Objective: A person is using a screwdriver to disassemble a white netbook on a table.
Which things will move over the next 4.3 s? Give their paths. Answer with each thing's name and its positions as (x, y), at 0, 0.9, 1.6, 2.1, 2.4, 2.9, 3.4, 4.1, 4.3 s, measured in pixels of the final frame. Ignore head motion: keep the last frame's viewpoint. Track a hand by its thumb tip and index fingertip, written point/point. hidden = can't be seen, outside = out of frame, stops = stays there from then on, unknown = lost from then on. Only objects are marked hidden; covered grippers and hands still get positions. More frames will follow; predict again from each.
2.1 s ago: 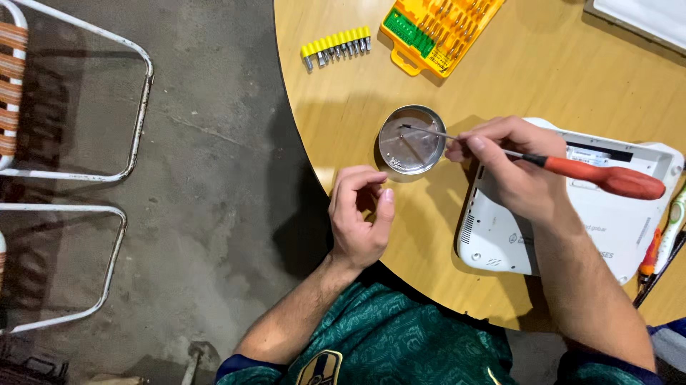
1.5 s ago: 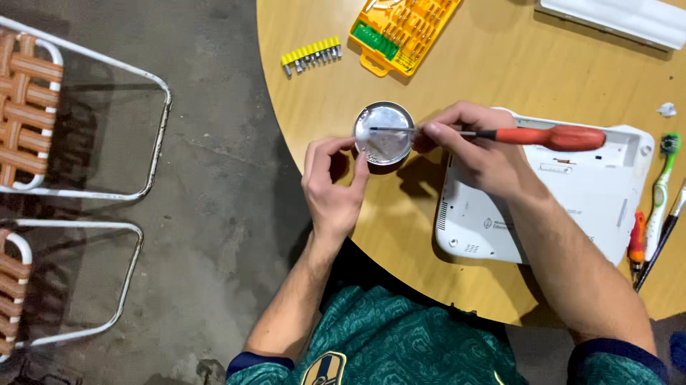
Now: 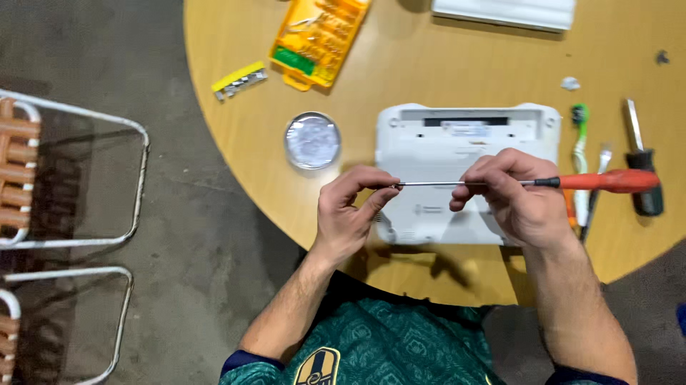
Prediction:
long red-handled screwdriver: (547, 183) outside outside outside outside outside (683, 261) outside outside
tiny screw: (398, 185) (559, 226) (574, 232) (592, 234) (580, 232) (567, 232) (568, 231) hidden hidden
left hand: (395, 188)/(394, 181) (549, 224)/(559, 221) (563, 232)/(572, 231) (546, 248)/(561, 210) (478, 250)/(498, 211) (463, 235)/(481, 201) (463, 234)/(480, 200) (536, 258)/(553, 227) (569, 253)/(568, 240)
right hand: (487, 174)/(473, 181) (675, 243)/(641, 233) (658, 246)/(623, 238) (644, 246)/(623, 243) (621, 240)/(609, 240) (614, 235)/(598, 238) (609, 236)/(597, 238) (634, 236)/(612, 240) (656, 242)/(627, 245)

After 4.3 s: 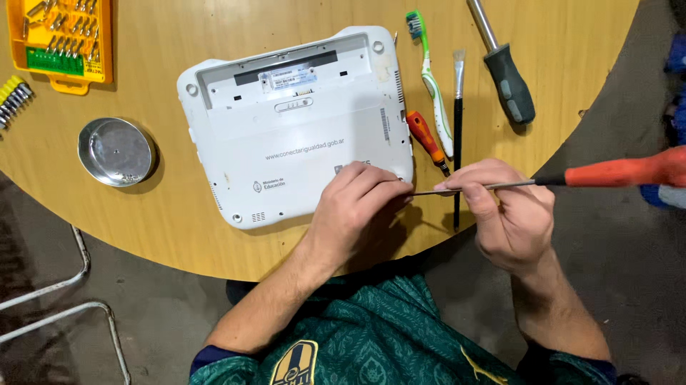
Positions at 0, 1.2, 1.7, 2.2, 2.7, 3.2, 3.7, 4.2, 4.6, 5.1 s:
long red-handled screwdriver: (557, 179) (514, 195) (483, 208) (474, 197) (468, 198) (446, 207) (458, 204) (480, 231) (472, 238) (460, 244)
left hand: (412, 200)/(410, 186) (374, 194)/(364, 161) (371, 194)/(367, 171) (433, 190)/(436, 186) (445, 205)/(452, 200) (430, 202)/(443, 199) (424, 198)/(443, 197) (464, 249)/(478, 201) (457, 235)/(491, 214) (451, 249)/(471, 238)
right hand: (465, 176)/(446, 184) (438, 178)/(432, 182) (419, 184)/(414, 188) (407, 186)/(417, 195) (413, 199)/(415, 185) (415, 203)/(418, 200) (518, 272)/(566, 216) (462, 253)/(528, 259) (500, 276)/(502, 256) (455, 290)/(499, 277)

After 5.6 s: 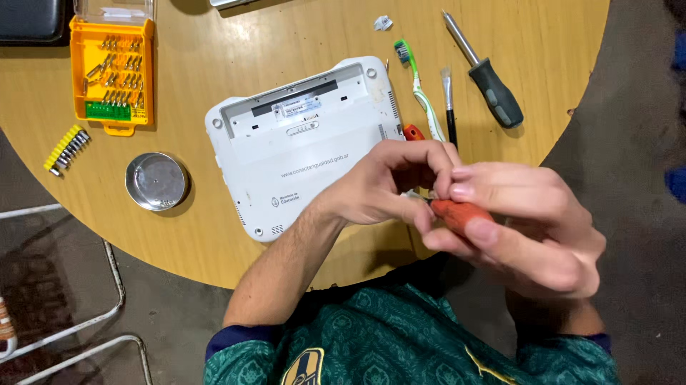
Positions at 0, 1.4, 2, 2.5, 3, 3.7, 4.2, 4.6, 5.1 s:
long red-handled screwdriver: (448, 212) (519, 204) (353, 153) (147, 156) (136, 156) (163, 149) (322, 133) (405, 123) (446, 124)
tiny screw: hidden hidden hidden hidden hidden (104, 207) (208, 210) (272, 187) (303, 179)
left hand: (430, 227)/(443, 193) (369, 219)/(353, 174) (301, 220)/(286, 203) (206, 241)/(203, 240) (196, 241)/(197, 243) (200, 242)/(198, 243) (223, 210)/(225, 196) (272, 196)/(274, 183) (301, 185)/(306, 173)
right hand: (431, 233)/(476, 219) (525, 211)/(503, 179) (377, 150)/(417, 108) (147, 136)/(156, 119) (135, 137)/(139, 122) (161, 126)/(170, 109) (327, 103)/(352, 90) (422, 97)/(443, 86) (471, 100)/(485, 90)

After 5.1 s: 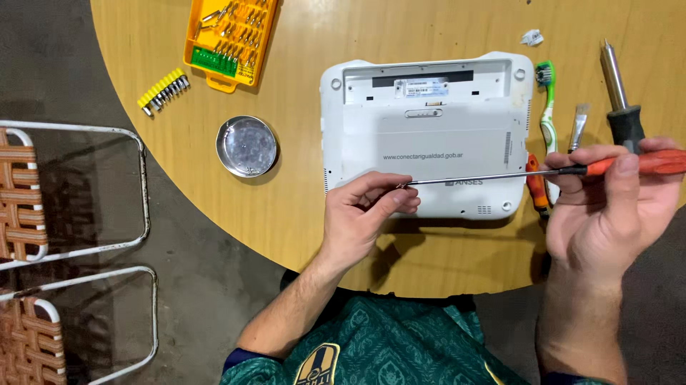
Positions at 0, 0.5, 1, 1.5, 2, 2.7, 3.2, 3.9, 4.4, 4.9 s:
long red-handled screwdriver: (579, 170) (587, 175) (591, 183) (593, 188) (594, 187) (613, 187) (582, 186) (486, 241) (445, 249) (405, 226)
tiny screw: (402, 185) (409, 186) (413, 195) (415, 198) (416, 197) (424, 191) (394, 201) (330, 214) (326, 220) (317, 213)
left hand: (404, 193)/(409, 181) (408, 192)/(409, 184) (414, 203)/(409, 193) (416, 205)/(412, 197) (417, 204)/(412, 196) (353, 164)/(401, 157) (390, 210)/(391, 200) (336, 213)/(339, 208) (293, 207)/(294, 189) (295, 221)/(298, 211)
right hand: (627, 154)/(642, 146) (637, 161)/(651, 155) (647, 172)/(660, 161) (648, 175)/(660, 165) (647, 176)/(661, 166) (678, 179)/(671, 170) (640, 178)/(648, 163) (414, 233)/(414, 211) (365, 229)/(360, 221) (333, 211)/(335, 211)

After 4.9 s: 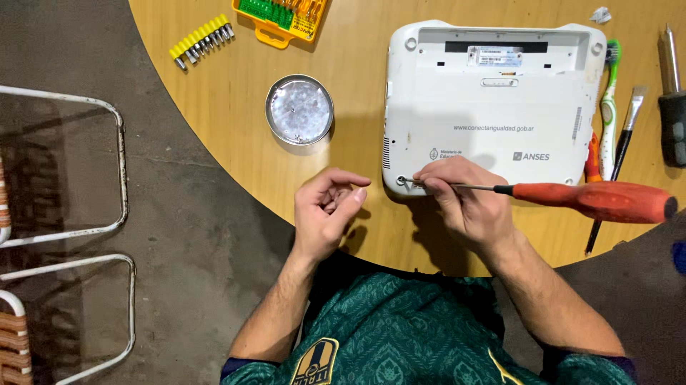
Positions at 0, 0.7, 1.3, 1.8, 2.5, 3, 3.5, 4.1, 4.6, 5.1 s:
long red-handled screwdriver: (514, 191) (460, 203) (427, 200) (448, 188) (423, 207) (457, 212) (458, 202) (443, 189) (483, 191) (608, 217)
left hand: (365, 191)/(367, 181) (442, 195)/(448, 192) (429, 189)/(438, 194) (434, 187)/(446, 184) (430, 188)/(442, 190) (419, 190)/(428, 200) (435, 193)/(434, 187) (400, 175)/(420, 177) (413, 175)/(421, 165) (337, 135)/(420, 91)
right hand: (426, 177)/(421, 179) (417, 189)/(413, 187) (408, 185)/(420, 187) (414, 176)/(424, 191) (410, 188)/(418, 195) (466, 223)/(461, 187) (436, 199)/(457, 189) (479, 211)/(477, 197) (451, 204)/(486, 183) outside

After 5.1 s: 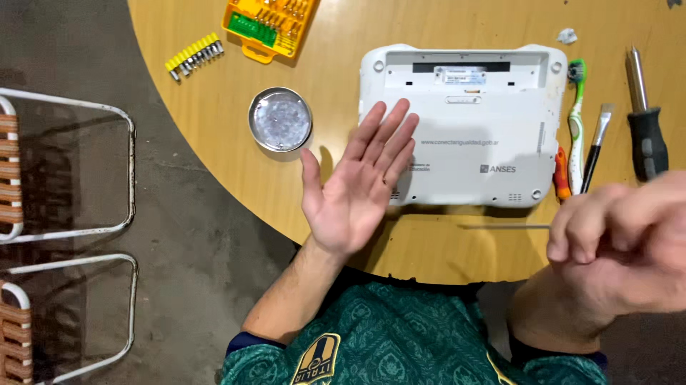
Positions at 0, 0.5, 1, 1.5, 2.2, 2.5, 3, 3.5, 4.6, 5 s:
long red-handled screwdriver: (557, 227) (467, 233) (463, 221) (489, 231) (645, 279) (682, 290) (679, 293) (682, 298) outside outside
tiny screw: hidden hidden hidden hidden (440, 191) (440, 193) (458, 208) (460, 208) (484, 229) (489, 231)
left hand: (304, 148)/(384, 108) (346, 174)/(432, 140) (353, 150)/(422, 129) (433, 205)/(443, 200) (442, 196)/(444, 197) (438, 195)/(439, 194) (454, 206)/(455, 207) (459, 207)/(460, 208) (482, 226)/(485, 222) (486, 228)/(488, 224)
right hand: (654, 224)/(631, 221) (445, 218)/(426, 210) (430, 215)/(428, 203) (454, 218)/(432, 200) (673, 299)/(627, 279) outside/(673, 310) outside outside outside outside

